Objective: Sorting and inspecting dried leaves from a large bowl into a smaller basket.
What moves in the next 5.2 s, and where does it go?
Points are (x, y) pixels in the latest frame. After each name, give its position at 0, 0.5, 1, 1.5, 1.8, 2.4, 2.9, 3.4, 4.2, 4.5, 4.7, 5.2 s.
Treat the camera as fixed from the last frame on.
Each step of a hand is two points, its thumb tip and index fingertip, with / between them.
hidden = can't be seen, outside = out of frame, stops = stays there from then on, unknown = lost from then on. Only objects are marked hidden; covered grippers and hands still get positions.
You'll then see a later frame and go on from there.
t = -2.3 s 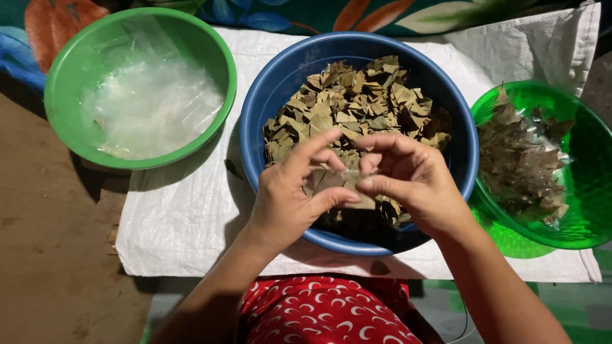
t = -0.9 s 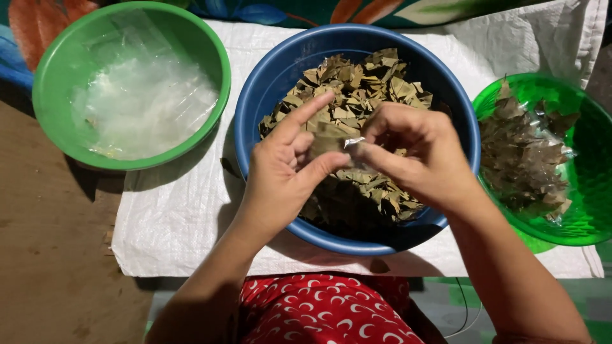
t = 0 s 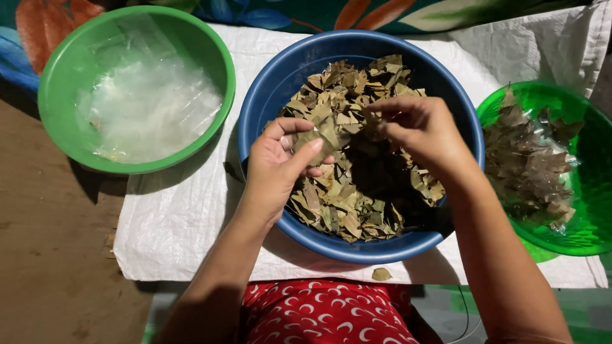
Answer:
small clear plastic packet of dried leaves: (320, 140) (327, 157) (332, 155) (330, 159) (329, 158) (335, 156) (332, 157) (332, 167) (334, 165) (328, 160) (328, 146) (325, 136)
dried bay leaf piece: (373, 122) (375, 107) (375, 125) (356, 150) hidden hidden hidden hidden hidden hidden hidden hidden
left hand: (320, 141)/(312, 125) (337, 152)/(316, 126) (329, 152)/(330, 139) (339, 159)/(338, 143) (333, 155)/(330, 140) (329, 165)/(327, 121) (322, 166)/(315, 107) (343, 167)/(277, 93) (343, 172)/(348, 171) (346, 171)/(343, 157) (322, 148)/(329, 143) (323, 145)/(318, 114)
right hand: (374, 131)/(364, 110) (370, 131)/(372, 110) (363, 133)/(372, 127) (342, 166)/(350, 159) (351, 150)/(343, 151) (354, 148)/(359, 138) (353, 153)/(352, 136) (342, 164)/(338, 153) (354, 160)/(354, 159) (342, 157)/(348, 154) (358, 147)/(351, 134) (352, 179)/(353, 158)

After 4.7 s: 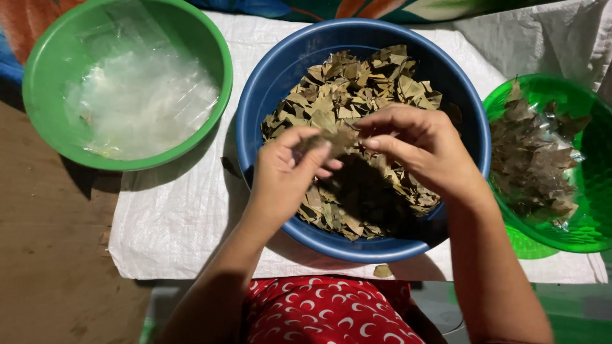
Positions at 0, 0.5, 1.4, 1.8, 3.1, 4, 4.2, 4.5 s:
small clear plastic packet of dried leaves: (330, 144) (327, 133) (330, 142) (329, 143) (333, 157) (334, 155) (333, 161) (331, 156)
left hand: (324, 146)/(331, 141) (326, 143)/(320, 111) (322, 141)/(323, 126) (324, 143)/(326, 128) (329, 147)/(336, 135) (339, 163)/(329, 104) (349, 171)/(331, 100) (346, 167)/(316, 94)
right hand: (362, 146)/(354, 132) (354, 177)/(354, 155) (352, 189)/(348, 168) (341, 183)/(346, 167) (354, 152)/(358, 146) (349, 154)/(355, 146) (344, 161)/(342, 158) (356, 154)/(363, 146)

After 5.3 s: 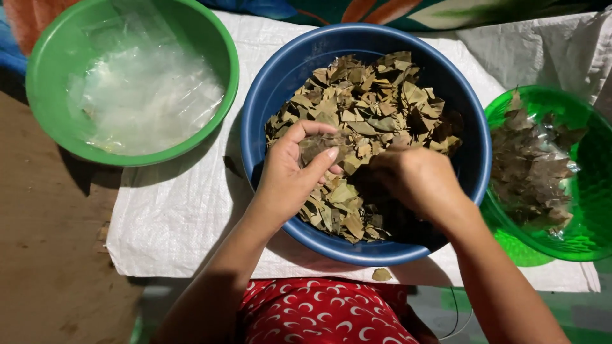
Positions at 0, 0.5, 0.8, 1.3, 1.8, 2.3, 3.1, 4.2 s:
small clear plastic packet of dried leaves: (322, 148) (322, 149) (319, 148) (328, 157) (331, 162) (338, 160) (344, 167) (567, 192)
dried bay leaf piece: hidden hidden (359, 144) (384, 134) (373, 139) (356, 155) hidden hidden
left hand: (332, 153)/(336, 134) (331, 147)/(333, 128) (324, 138)/(330, 128) (336, 153)/(340, 142) (341, 155)/(346, 139) (351, 168)/(356, 144) (364, 185)/(346, 102) (353, 193)/(354, 171)
right hand: (373, 175)/(371, 167) (350, 168)/(357, 162) (363, 152)/(353, 133) (372, 143)/(382, 133) (369, 142)/(380, 135) (366, 157)/(357, 151) (349, 170)/(360, 162) (603, 206)/(607, 199)

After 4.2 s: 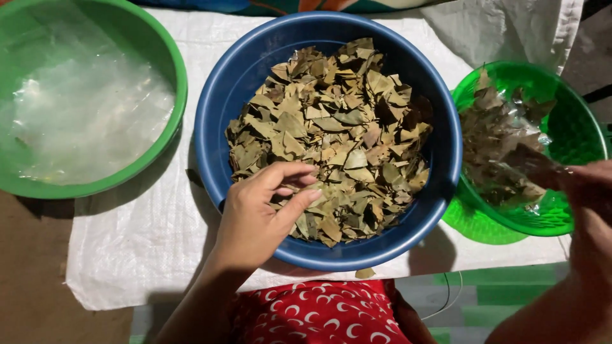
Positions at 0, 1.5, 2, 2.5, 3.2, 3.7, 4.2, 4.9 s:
small clear plastic bag: hidden hidden hidden (113, 64) (319, 157) (319, 171) (316, 177) (317, 169)
dried brown leaf piece: hidden hidden hidden hidden (381, 145) (357, 154) (351, 168) (356, 151)
left hand: (316, 196)/(316, 171) (313, 182)/(316, 170) (152, 82)/(135, 65) (89, 29)/(91, 23) (329, 146)/(325, 148) (318, 172)/(322, 161) (321, 160)/(305, 125) (325, 182)/(311, 111)
right hand: (570, 177)/(573, 170) (323, 208)/(300, 206) (345, 171)/(339, 160) (348, 170)/(348, 169) (375, 154)/(378, 152) (356, 159)/(368, 153) (353, 175)/(368, 173) (356, 160)/(361, 147)

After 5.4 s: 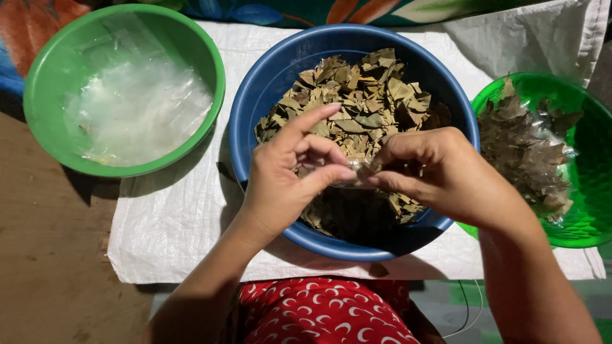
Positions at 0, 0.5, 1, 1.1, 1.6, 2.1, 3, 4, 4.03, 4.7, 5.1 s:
small clear plastic bag: (346, 175) (326, 159) (322, 156) (324, 158) (336, 167) (321, 165) (321, 154) (346, 172) (346, 172) (339, 175) (339, 173)
dried brown leaf piece: (371, 166) (377, 151) (387, 142) (376, 148) (354, 158) hidden hidden hidden hidden hidden hidden
left hand: (353, 168)/(339, 108) (333, 148)/(332, 147) (332, 146)/(336, 152) (335, 148)/(337, 152) (359, 175)/(362, 161) (343, 174)/(341, 152) (327, 163)/(323, 139) (340, 180)/(344, 163) (340, 180)/(344, 163) (331, 169)/(331, 174) (325, 165)/(332, 171)
right hand: (371, 184)/(367, 181) (376, 165)/(373, 159) (387, 155)/(391, 147) (380, 159)/(382, 153) (351, 162)/(371, 155) (349, 188)/(335, 164) (382, 175)/(382, 171) (401, 155)/(383, 140) (400, 157)/(383, 140) (406, 155)/(409, 146) (392, 171)/(400, 159)

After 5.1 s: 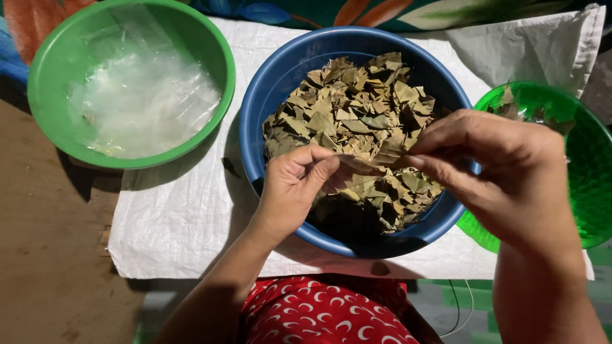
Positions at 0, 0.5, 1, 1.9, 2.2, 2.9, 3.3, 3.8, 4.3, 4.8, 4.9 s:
small clear plastic bag: (350, 170) (351, 171) (348, 173) (343, 169) (313, 153) (328, 156) (318, 154) (332, 165) (331, 174) stops
dried olive leaf piece: (394, 156) (388, 153) (364, 165) hidden hidden hidden hidden hidden hidden hidden hidden
dried tan leaf piece: hidden hidden hidden hidden hidden hidden hidden (383, 139) (384, 140) (358, 164) (354, 156)
left hand: (337, 162)/(343, 168) (340, 165)/(349, 167) (356, 177)/(358, 163) (365, 182)/(354, 119) (332, 162)/(328, 139) (332, 159)/(333, 146) (322, 150)/(322, 139) (327, 154)/(332, 150) (329, 154)/(340, 155) (333, 158)/(347, 160) (332, 159)/(344, 159)
right hand: (407, 168)/(415, 156) (404, 157)/(411, 160) (373, 173)/(371, 169) (352, 169)/(371, 169) (364, 200)/(356, 180) (399, 157)/(393, 147) (349, 170)/(336, 168) (393, 149)/(385, 133) (395, 149)/(384, 133) (369, 166)/(359, 160) (363, 165)/(361, 157)

